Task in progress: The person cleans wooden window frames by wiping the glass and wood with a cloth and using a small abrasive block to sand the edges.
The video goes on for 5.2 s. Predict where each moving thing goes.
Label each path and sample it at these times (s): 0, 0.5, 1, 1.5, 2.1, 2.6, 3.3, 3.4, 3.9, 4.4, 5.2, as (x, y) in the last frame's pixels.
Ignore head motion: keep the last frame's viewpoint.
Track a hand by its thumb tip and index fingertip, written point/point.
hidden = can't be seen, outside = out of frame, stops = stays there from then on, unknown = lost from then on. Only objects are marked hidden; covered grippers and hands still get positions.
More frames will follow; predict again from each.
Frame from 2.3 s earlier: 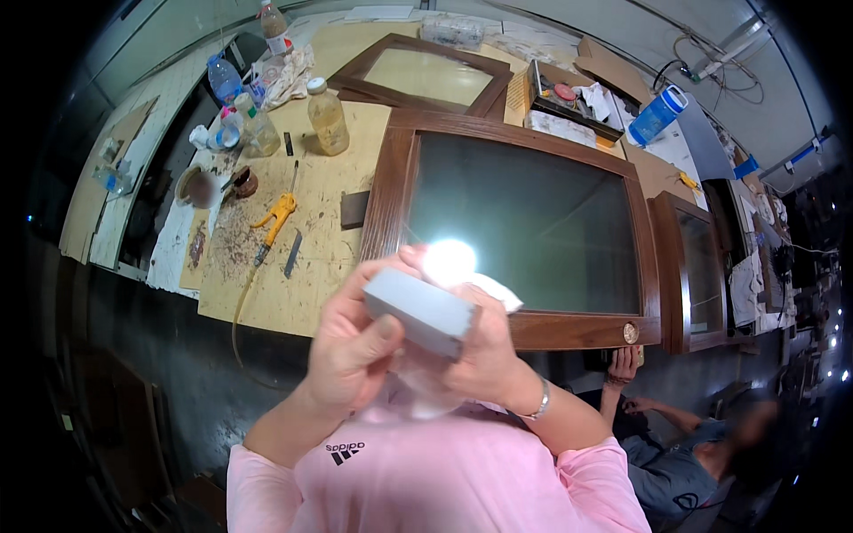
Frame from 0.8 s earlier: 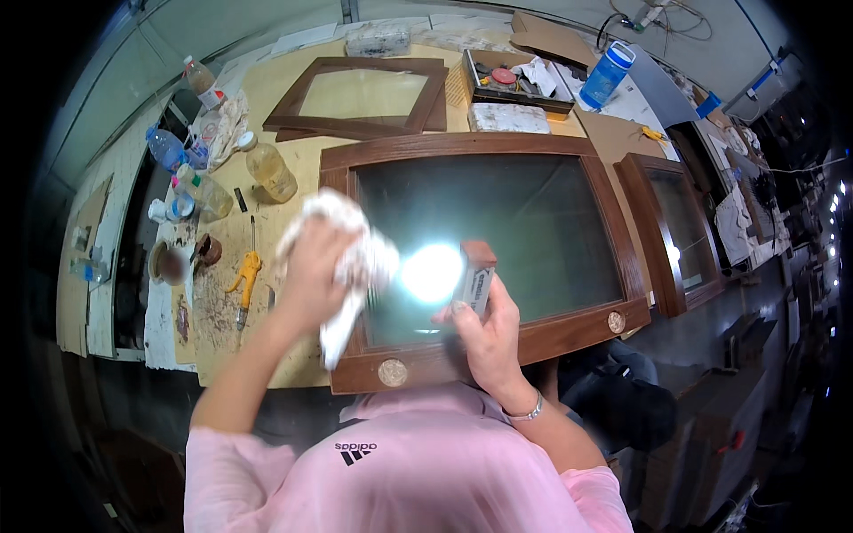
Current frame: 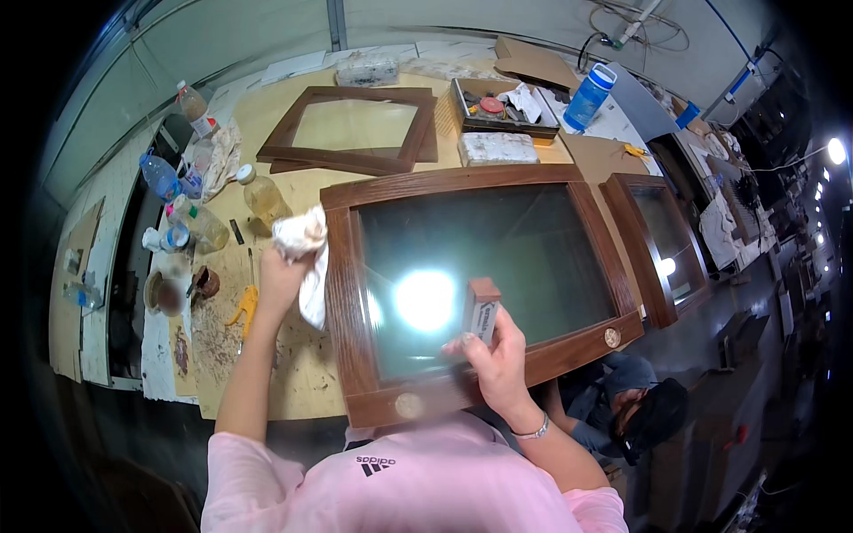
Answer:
stained white cloth: (305, 247) (335, 242) (334, 311) (353, 340) (359, 349) (345, 335) (304, 385) (343, 396) (355, 294) (322, 186) (366, 193)
gray sanding block: (481, 312) (485, 307) (484, 305) (480, 307) (494, 299) (495, 297) (494, 295) (491, 295) (489, 306) (486, 311) (512, 337)
left hand: (317, 257)/(313, 237) (340, 260)/(330, 235) (336, 326)/(324, 297) (340, 345)/(338, 338) (360, 349)/(355, 326) (345, 352)/(343, 334) (320, 414)/(329, 406) (335, 421)/(345, 414) (347, 298)/(356, 272) (327, 172)/(327, 159) (371, 204)/(377, 184)
right hand: (464, 334)/(464, 320) (467, 331)/(466, 313) (464, 333)/(465, 314) (460, 335)/(462, 319) (479, 324)/(477, 311) (480, 320)/(478, 310) (481, 320)/(480, 313) (478, 319)/(477, 312) (473, 330)/(473, 309) (463, 335)/(468, 314) (512, 355)/(520, 313)

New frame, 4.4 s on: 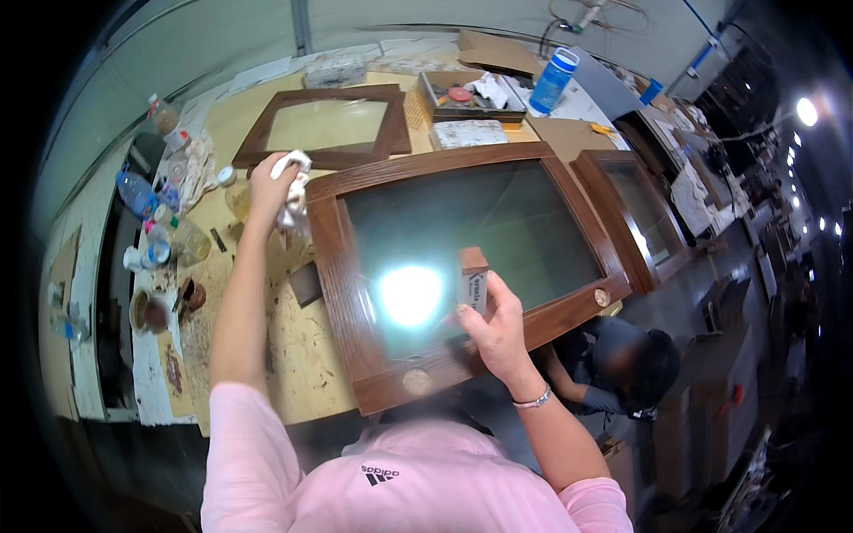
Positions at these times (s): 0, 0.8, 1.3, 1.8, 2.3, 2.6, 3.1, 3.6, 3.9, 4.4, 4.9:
stained white cloth: (293, 187) (340, 185) (338, 181) (331, 183) (333, 183) (339, 183) (349, 182) (418, 274) (535, 301) (584, 278) (568, 292)
gray sanding block: (473, 281) (503, 302) (624, 320) (636, 298) (633, 299) (592, 335) (375, 433) (508, 430) (548, 428) (563, 414) (601, 399)
left hand: (297, 171)/(296, 159) (345, 195)/(350, 175) (337, 197)/(343, 175) (329, 195)/(336, 176) (331, 195)/(338, 174) (338, 192)/(345, 173) (348, 186)/(353, 166) (373, 312)/(422, 302) (503, 343)/(542, 339) (575, 282)/(595, 282) (541, 303)/(574, 303)
right hand: (454, 307)/(456, 287) (505, 320)/(507, 277) (622, 321)/(641, 300) (631, 296)/(644, 291) (628, 300)/(643, 296) (579, 335)/(599, 329) (371, 438)/(381, 420) (487, 434)/(518, 416) (530, 431)/(561, 411) (548, 420)/(570, 407) (592, 400)/(611, 396)

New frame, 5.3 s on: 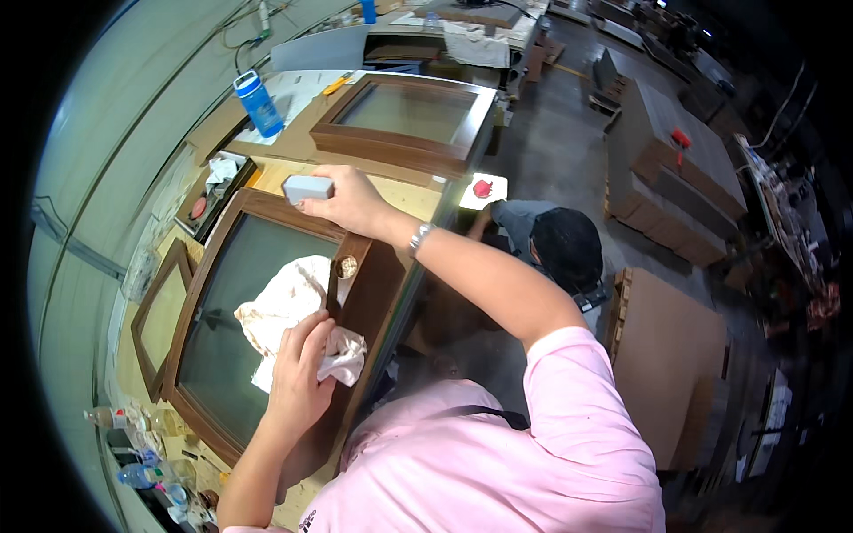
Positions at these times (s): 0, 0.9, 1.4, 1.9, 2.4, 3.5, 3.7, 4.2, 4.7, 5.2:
stained white cloth: (299, 314) (317, 259) (315, 271) (274, 369) (267, 487) (278, 397) (253, 506) (264, 513) (267, 489) (241, 458)
gray sanding block: (308, 189) (295, 199) (292, 201) (298, 198) (312, 190) (312, 190) (318, 184) (319, 182) (311, 187) (312, 187)
left hand: (323, 373)/(335, 333) (375, 271)/(375, 251) (360, 288)/(362, 257) (335, 384)/(322, 352) (309, 517)/(281, 493) (340, 426)/(330, 403) (305, 524)/(296, 511) (297, 522)/(280, 504) (299, 522)/(288, 506) (274, 488)/(261, 459)
right hand: (302, 211)/(305, 191) (291, 213)/(287, 211) (293, 214)/(289, 213) (296, 215)/(296, 211) (303, 201)/(306, 196) (306, 201)/(307, 195) (311, 195)/(313, 189) (310, 192)/(312, 186) (308, 201)/(307, 196) (302, 205)/(306, 199)

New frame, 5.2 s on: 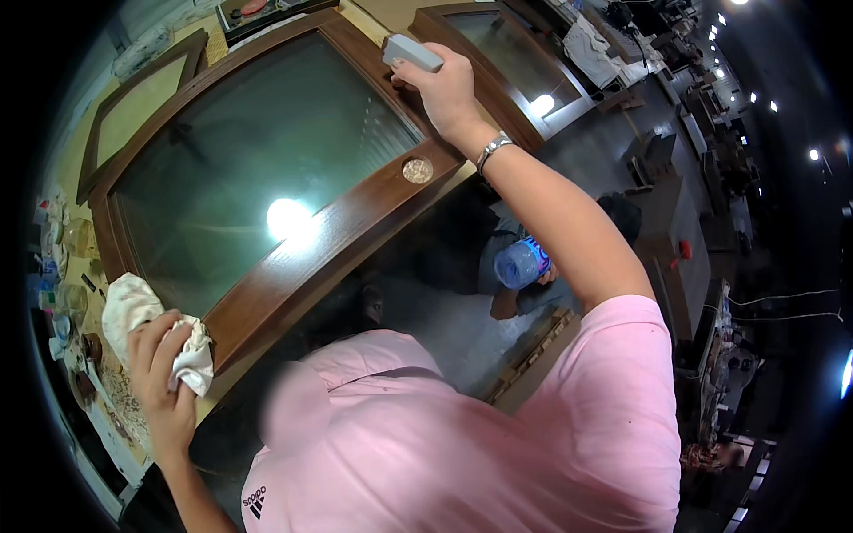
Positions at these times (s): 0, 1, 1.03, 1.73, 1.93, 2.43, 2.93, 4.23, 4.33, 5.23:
stained white cloth: (149, 329) (148, 333) (148, 333) (187, 295) (190, 294) (192, 288) (191, 281) (194, 274) (195, 272) (425, 74)
gray sanding block: (412, 55) (405, 63) (408, 63) (356, 10) (351, 1) (342, 7) (336, 5) (462, 116) (478, 133) (340, 219)
left hand: (177, 384)/(172, 340) (189, 372)/(182, 337) (187, 375)/(180, 338) (255, 325)/(244, 296) (259, 324)/(249, 296) (262, 319)/(252, 289) (267, 313)/(250, 284) (246, 314)/(241, 275) (245, 314)/(241, 273) (410, 86)/(449, 59)
right hand: (389, 65)/(393, 62) (394, 72)/(400, 62) (392, 75)/(400, 64) (350, 20)/(354, 10) (346, 8)/outside (337, 15)/(336, 2) (327, 14)/outside (464, 130)/(453, 109) (478, 148)/(467, 125) (336, 245)/(339, 193)

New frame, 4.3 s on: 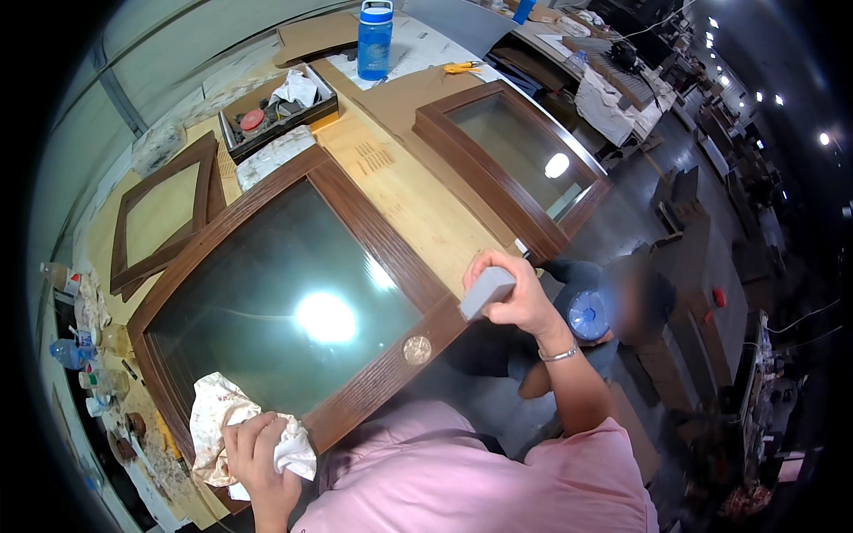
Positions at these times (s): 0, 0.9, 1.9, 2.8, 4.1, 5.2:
stained white cloth: (240, 424) (416, 272) (307, 166) (283, 190) (208, 268) (169, 445)
gray sanding block: (486, 293) (344, 398) (331, 430) (338, 408) (378, 369) (274, 438)
left hand: (286, 456)/(279, 426) (403, 285)/(439, 251) (297, 193)/(325, 157) (285, 218)/(303, 185) (215, 279)/(222, 241) (231, 494)/(205, 485)
right hand: (487, 310)/(475, 284) (357, 419)/(353, 384) (360, 428)/(349, 385) (356, 422)/(350, 379) (369, 393)/(369, 365) (261, 479)/(242, 462)

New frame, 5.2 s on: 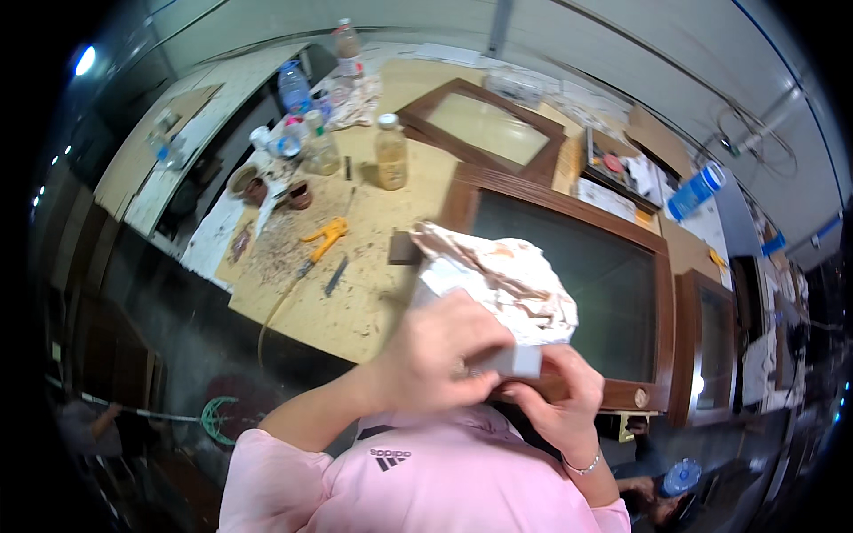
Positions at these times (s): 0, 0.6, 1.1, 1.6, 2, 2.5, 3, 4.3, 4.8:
stained white cloth: (500, 282) (473, 281) (493, 195) (482, 180) (507, 280) (536, 275) (534, 302) (498, 311) (483, 301)
gray sanding block: (509, 361) (341, 304) (266, 271) stops
left hand: (487, 365)/(504, 340) (285, 264)/(280, 245) (486, 378)/(494, 356) (495, 370)/(499, 352) (485, 374)/(492, 359) (491, 323)/(491, 317) (517, 336)/(510, 330) (458, 287)/(460, 269) (398, 249)/(403, 247)
right hand: (510, 379)/(530, 356) (512, 327)/(515, 282) (510, 212)/(503, 189) (507, 206)/(497, 187) (535, 306)/(524, 295) (557, 286)/(547, 276) (561, 306)/(551, 296) (543, 325)/(544, 309) (543, 348)/(541, 324)

